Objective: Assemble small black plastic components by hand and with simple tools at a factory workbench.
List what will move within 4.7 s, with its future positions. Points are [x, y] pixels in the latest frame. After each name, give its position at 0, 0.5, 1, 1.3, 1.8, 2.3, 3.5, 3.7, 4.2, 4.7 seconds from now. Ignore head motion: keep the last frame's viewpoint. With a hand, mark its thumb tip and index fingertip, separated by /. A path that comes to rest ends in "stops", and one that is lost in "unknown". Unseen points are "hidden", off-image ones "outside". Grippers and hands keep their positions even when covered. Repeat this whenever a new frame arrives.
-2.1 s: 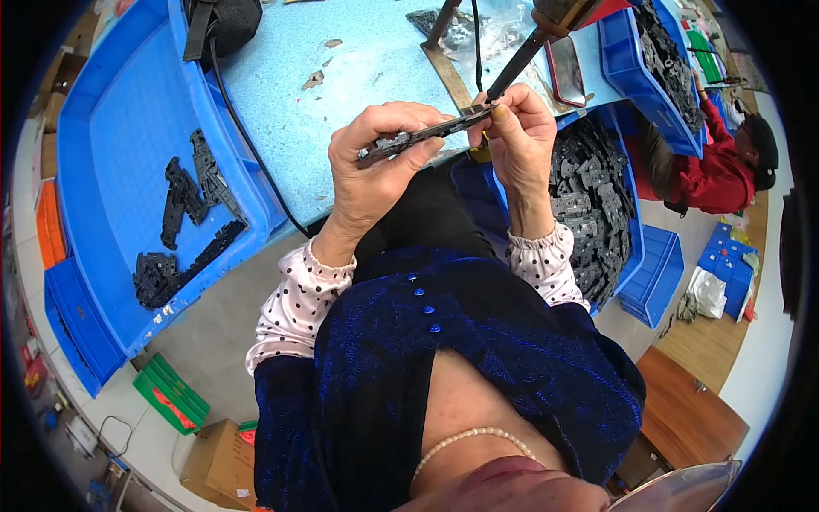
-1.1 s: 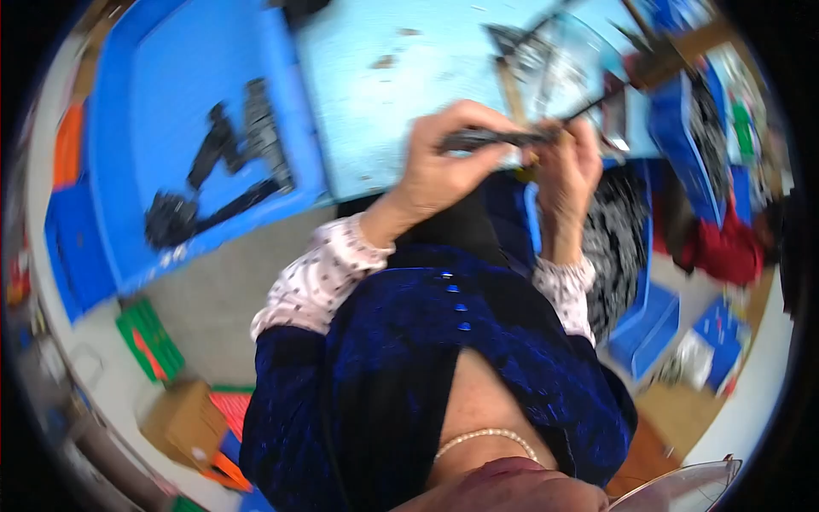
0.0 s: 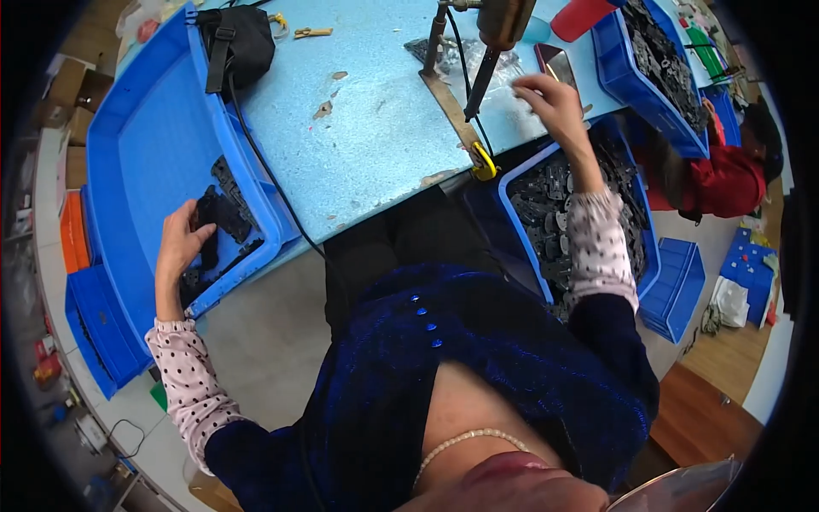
black plastic toy car chassis: [207, 230] [381, 140] [378, 133] [392, 132] [404, 143] [402, 147] [433, 177] [439, 181] [439, 185] [455, 172]
left hand: [206, 229]/[194, 211] [382, 161]/[376, 119] [384, 151]/[384, 136] [397, 150]/[394, 139] [409, 146]/[401, 131] [406, 147]/[401, 136] [439, 195]/[438, 199] [444, 199]/[442, 204] [434, 204]/[431, 204] [440, 197]/[438, 188]
right hand: [521, 92]/[519, 88] [459, 66]/[456, 64] [468, 62]/[463, 62] [483, 69]/[480, 71] [501, 100]/[493, 99] [484, 123]/[482, 126] [479, 147]/[477, 141] [474, 153]/[474, 148] [470, 165]/[473, 160] [479, 165]/[483, 154]

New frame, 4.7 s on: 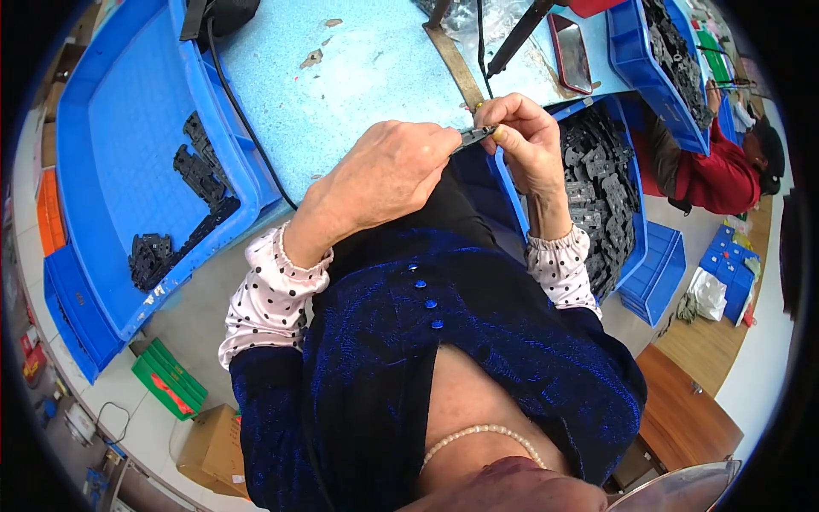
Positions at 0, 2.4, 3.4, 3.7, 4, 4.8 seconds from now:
black plastic toy car chassis: [466, 137] [468, 93] hidden hidden hidden hidden
black plastic toy car chassis: hidden hidden [205, 185] [175, 188] [260, 117] [392, 96]
left hand: [444, 162]/[442, 151] [446, 124]/[446, 110] [208, 159]/[199, 143] [166, 162]/[160, 145] [256, 122]/[254, 83] [397, 118]/[390, 88]
right hand: [489, 130]/[494, 119] [493, 77]/[495, 74] [554, 80]/[554, 74] [509, 43]/[508, 36] [497, 56]/[501, 54] [474, 22]/[468, 18]

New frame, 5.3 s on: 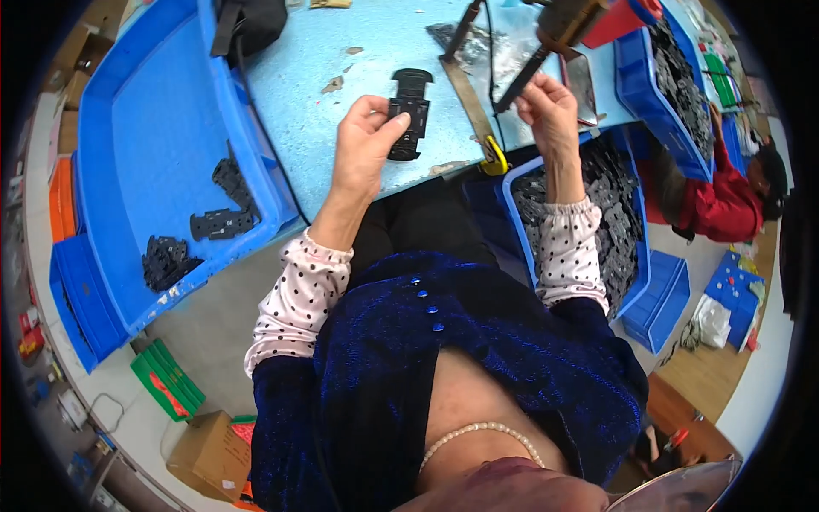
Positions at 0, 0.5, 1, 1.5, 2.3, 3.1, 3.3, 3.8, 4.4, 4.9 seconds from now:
black plastic toy car chassis: [408, 115] [424, 118] [427, 119] [435, 119] [443, 126] [437, 137] [436, 136] [429, 132] stops
left hand: [409, 120]/[403, 111] [425, 122]/[419, 102] [429, 123]/[422, 103] [438, 125]/[429, 107] [443, 130]/[439, 114] [447, 151]/[438, 121] [443, 149]/[435, 120] [445, 146]/[437, 125] stops
right hand: [525, 83]/[521, 82] [520, 113]/[514, 111] [509, 114]/[500, 116] [501, 116]/[498, 118] [508, 118]/[503, 121] [509, 135]/[502, 136] [510, 137]/[503, 137] [507, 124]/[503, 125] stops

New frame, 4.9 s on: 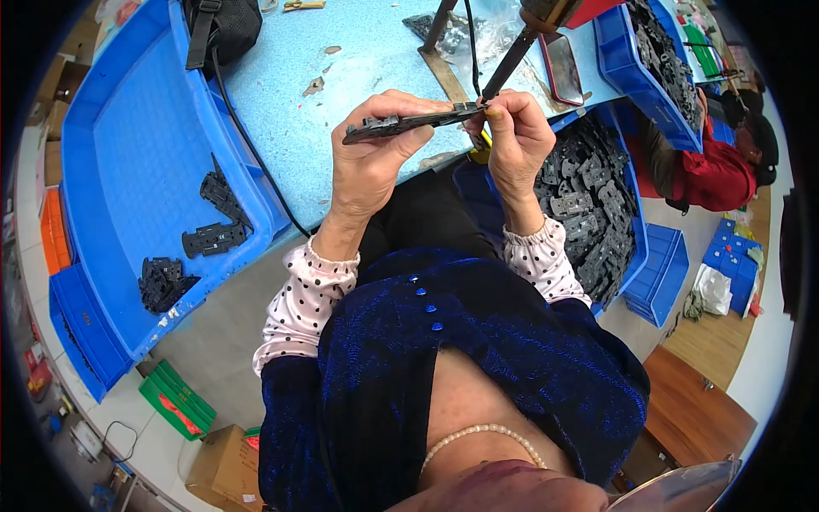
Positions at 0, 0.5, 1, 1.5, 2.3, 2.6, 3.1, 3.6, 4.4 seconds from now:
black plastic toy car chassis: [221, 197] [221, 197] [221, 197] [193, 191] [140, 180] [372, 125] [402, 120] [402, 106] [434, 127]
left hand: [432, 134]/[425, 113] [431, 133]/[425, 111] [431, 131]/[427, 112] [280, 155]/[275, 122] [127, 198]/[116, 193] [341, 133]/[332, 112] [405, 137]/[398, 115] [394, 124]/[394, 118] [434, 140]/[435, 133]
right hand: [492, 105]/[488, 109] [492, 104]/[488, 108] [488, 108]/[486, 102] [610, 189]/[609, 178] [460, 44]/[461, 38] [457, 46]/[450, 35] [462, 41]/[458, 38] [485, 43]/[480, 43] [502, 98]/[496, 101]

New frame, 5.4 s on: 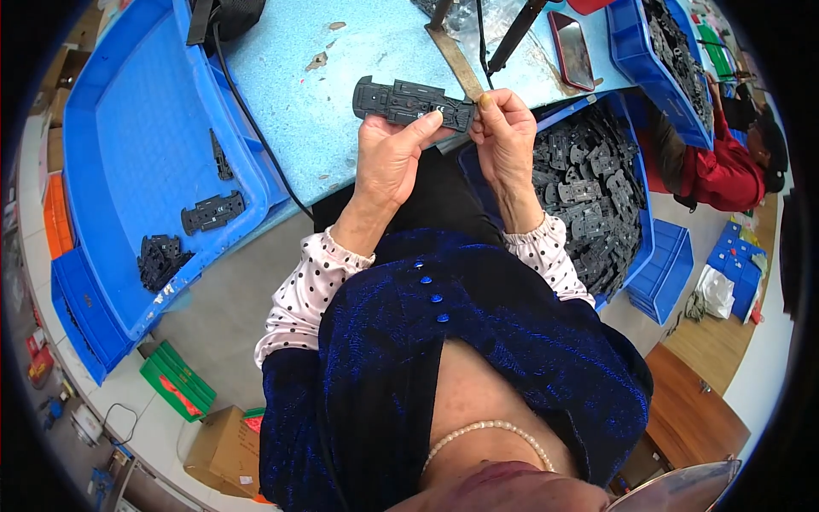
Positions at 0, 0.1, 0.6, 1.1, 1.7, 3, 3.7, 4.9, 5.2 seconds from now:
black plastic toy car chassis: [413, 104] [415, 107] [431, 118] [421, 106] [422, 105] [421, 107] [477, 112] hidden hidden
left hand: [436, 117]/[431, 96] [438, 120]/[433, 99] [461, 134]/[451, 109] [449, 119]/[434, 98] [450, 114]/[436, 100] [448, 118]/[435, 101] [491, 135]/[484, 110] [197, 144]/[181, 129] [188, 107]/[178, 93]
right hand: [485, 97]/[485, 104] [485, 98]/[486, 105] [500, 103]/[496, 109] [497, 79]/[489, 91] unknown

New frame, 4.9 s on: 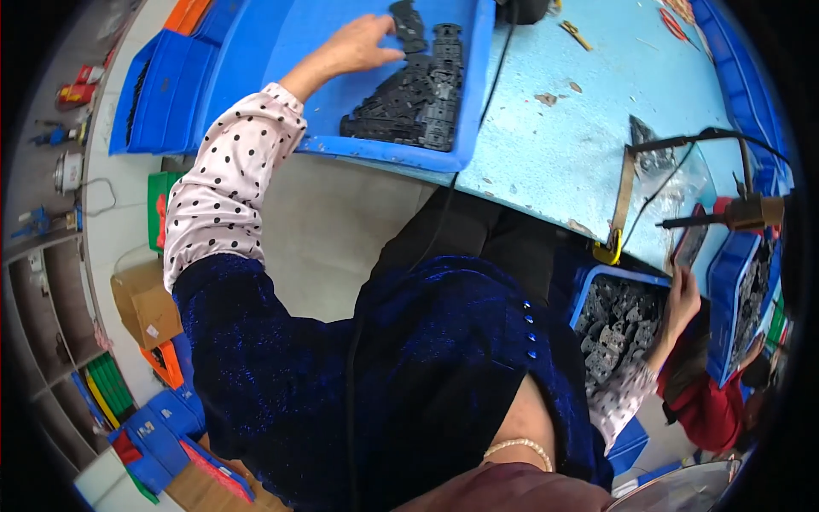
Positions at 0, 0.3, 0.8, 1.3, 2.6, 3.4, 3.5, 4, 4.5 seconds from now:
black plastic toy car chassis: [408, 26] [404, 28] outside [570, 154] [589, 182] [596, 191] [596, 196] [599, 208] [601, 216]
left hand: [397, 60]/[393, 37] [411, 27]/[412, 10] [479, 11]/outside [556, 164]/[582, 132] [592, 177]/[593, 160] [599, 188]/[604, 173] [601, 192]/[606, 177] [603, 208]/[600, 196] [607, 227]/[620, 204]
right hand: [679, 269]/[681, 267] [678, 207]/[679, 203] [650, 169]/[650, 161] [652, 161]/[653, 151] [642, 222]/[638, 220] [638, 224]/[635, 227] [639, 225]/[635, 227] [641, 233]/[638, 236] [648, 240]/[644, 238]

